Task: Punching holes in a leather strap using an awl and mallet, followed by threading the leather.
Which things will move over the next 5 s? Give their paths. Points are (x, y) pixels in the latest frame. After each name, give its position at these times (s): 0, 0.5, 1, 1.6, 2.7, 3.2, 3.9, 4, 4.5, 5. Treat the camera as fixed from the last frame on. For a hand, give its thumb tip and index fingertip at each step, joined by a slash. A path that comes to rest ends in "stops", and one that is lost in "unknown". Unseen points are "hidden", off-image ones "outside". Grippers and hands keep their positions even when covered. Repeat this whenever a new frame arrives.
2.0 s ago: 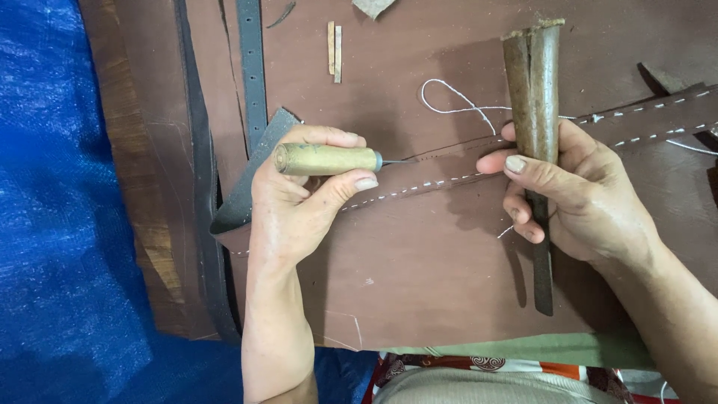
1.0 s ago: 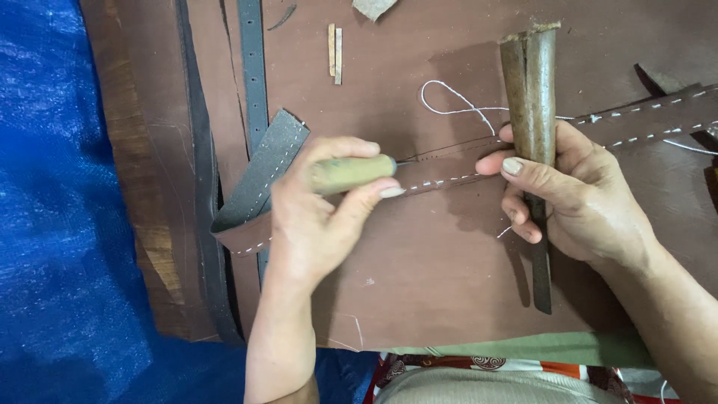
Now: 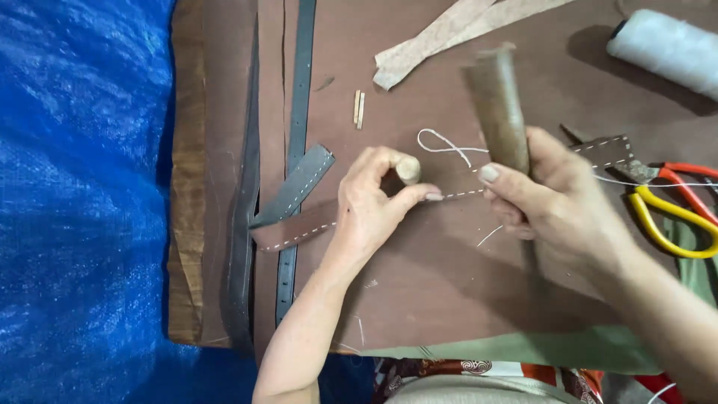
short awl with wooden handle: (408, 171) (408, 196) (358, 172) (347, 175) (354, 177) (357, 179) (402, 186) (404, 189) (391, 181) (378, 173)
tapered metal chisel used as mallet: (510, 157) (497, 183) (502, 181) (502, 180) (501, 181) (501, 180) (458, 160) (481, 132) (578, 123) outside
left hand: (434, 193)/(408, 181) (420, 206)/(412, 179) (383, 192)/(373, 162) (371, 194)/(360, 164) (379, 197)/(368, 167) (381, 197)/(371, 169) (411, 203)/(412, 174) (413, 205)/(413, 179) (425, 203)/(404, 174) (404, 195)/(384, 170)
right hand: (490, 178)/(485, 154) (483, 185)/(476, 166) (489, 185)/(479, 163) (490, 185)/(480, 162) (489, 188)/(480, 165) (490, 187)/(480, 162) (456, 192)/(449, 127) (443, 197)/(438, 134) (559, 156)/(594, 94) outside

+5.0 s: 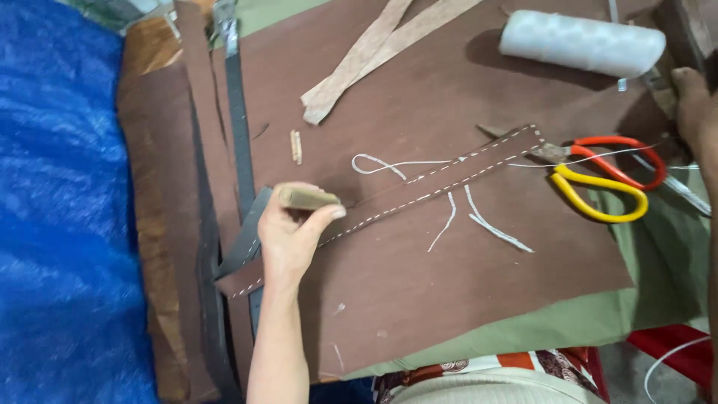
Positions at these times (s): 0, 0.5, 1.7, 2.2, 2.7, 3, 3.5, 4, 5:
long stitching awl with wooden handle: hidden hidden (610, 103) (452, 149) (461, 169) (463, 247) (454, 218) (446, 222) (443, 222)
white thread: (384, 167) (384, 167) (384, 167) (410, 173) hidden hidden hidden hidden (377, 184)
left hand: (339, 214)/(316, 197) (368, 228)/(353, 198) (384, 203)/(375, 199) (395, 206)/(390, 199) (397, 206)/(392, 181) (396, 205)/(394, 184) stops
right hand: (685, 68)/(679, 85) (373, 244)/(343, 195) (597, 127)/(613, 105) (443, 181)/(423, 157) (461, 195)/(450, 142) (469, 221)/(462, 216) (457, 239)/(440, 208) (449, 239)/(432, 212) (445, 241)/(432, 213)

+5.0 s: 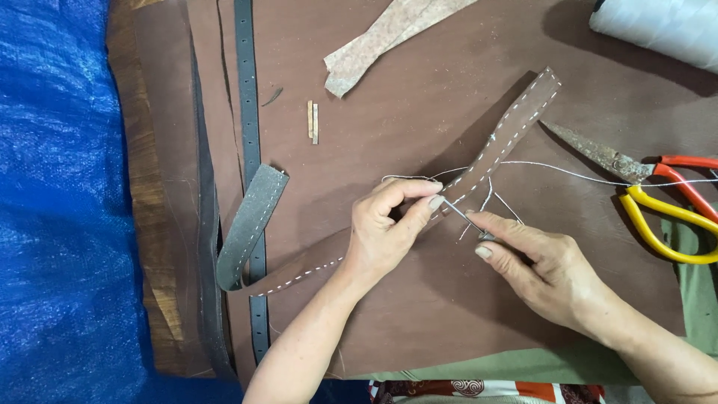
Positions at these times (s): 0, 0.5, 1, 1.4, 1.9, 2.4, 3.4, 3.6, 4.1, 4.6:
long stitching awl with wooden handle: (486, 235) (484, 237) (483, 237) (482, 236) (469, 229) (468, 232) (482, 237) (485, 236) (479, 236) (477, 237)
right hand: (485, 258)/(472, 221) (487, 252)/(465, 226) (484, 249)/(462, 224) (490, 243)/(466, 222) (477, 248)/(467, 215) (475, 248)/(464, 219) (491, 245)/(468, 220) (490, 255)/(473, 217) (485, 246)/(471, 227) (482, 241)/(465, 232)

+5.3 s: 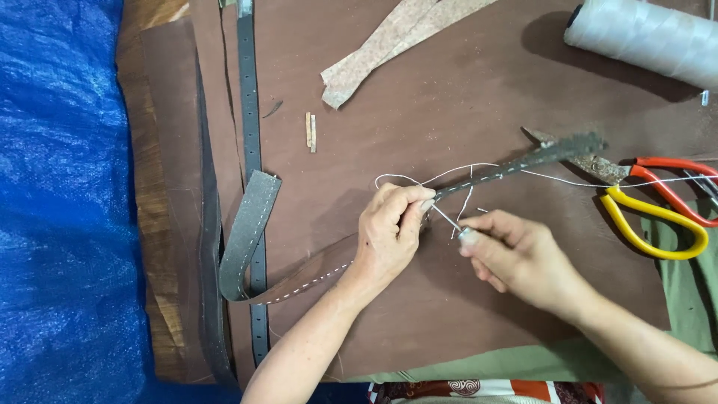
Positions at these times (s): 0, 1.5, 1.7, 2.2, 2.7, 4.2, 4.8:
white thread: (402, 176) (402, 176) (400, 174) (400, 174) (400, 174) (432, 206) (438, 203)
left hand: (422, 200)/(433, 194) (424, 198)/(424, 190) (419, 196)/(422, 190) (419, 198)/(423, 194) (420, 197)/(426, 191) (418, 230)/(414, 215) (419, 220)/(411, 222)
right hand: (472, 238)/(462, 239) (472, 246)/(467, 219) (473, 237)/(461, 221) (472, 250)/(459, 225) (480, 236)/(461, 227) (474, 269)/(465, 234) (480, 252)/(477, 232)

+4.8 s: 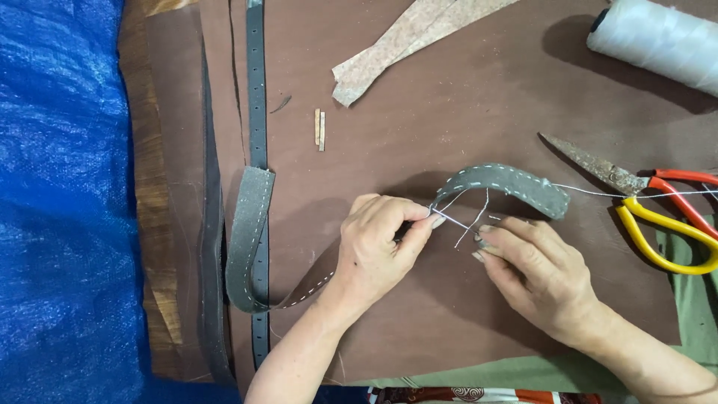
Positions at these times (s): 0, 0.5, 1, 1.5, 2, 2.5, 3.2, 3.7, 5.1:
white thread: (451, 202) (453, 204) (449, 207) (482, 174) (482, 174) (482, 177) (473, 182) (456, 197) (505, 178)
left hand: (431, 218)/(422, 221) (430, 214)/(420, 200) (429, 208)/(432, 198) (431, 208)/(433, 199) (431, 208)/(434, 201) (430, 210)/(433, 203) (431, 219)/(424, 210) (430, 221)/(429, 214) (418, 222)/(421, 222)
right hand: (490, 253)/(488, 233) (488, 262)/(481, 230) (480, 251)/(480, 221) (475, 265)/(472, 235) (488, 247)/(466, 240) (480, 250)/(465, 239) (491, 259)/(472, 235) (483, 267)/(482, 231) (489, 269)/(473, 241)

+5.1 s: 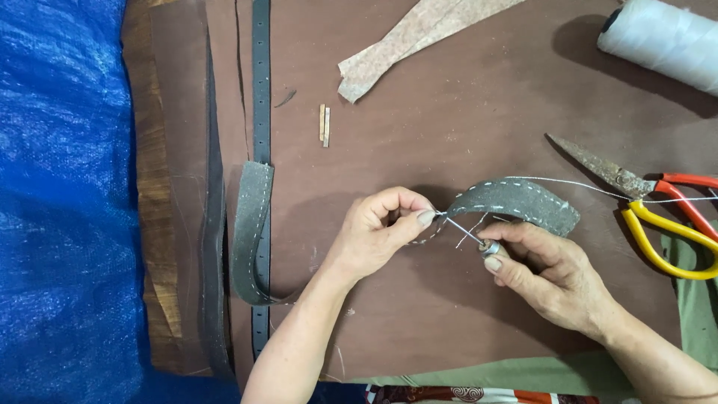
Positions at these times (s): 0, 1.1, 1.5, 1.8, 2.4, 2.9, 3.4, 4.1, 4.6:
brown leather strap with white stitching: (422, 228) (418, 238) (422, 244) (422, 248) (432, 223) (433, 215) (433, 212) (427, 213) (424, 212)
white thread: (516, 177) (496, 184) (488, 180) (487, 181) (483, 186) (484, 183) (486, 182) (584, 187) (546, 185)
left hand: (427, 220)/(429, 220) (422, 223)/(427, 221) (424, 229)/(427, 227) (428, 228)/(427, 227) (431, 208)/(434, 200) (422, 208)/(437, 192) (417, 211)/(441, 191) (436, 201)/(438, 200) (428, 199)/(432, 198)
right hand: (496, 268)/(480, 240) (496, 279)/(482, 252) (498, 282)/(480, 253) (496, 279)/(481, 250) (494, 256)/(480, 236) (496, 254)/(482, 230) (495, 251)/(482, 230) (487, 252)/(477, 231) (500, 239)/(473, 245)

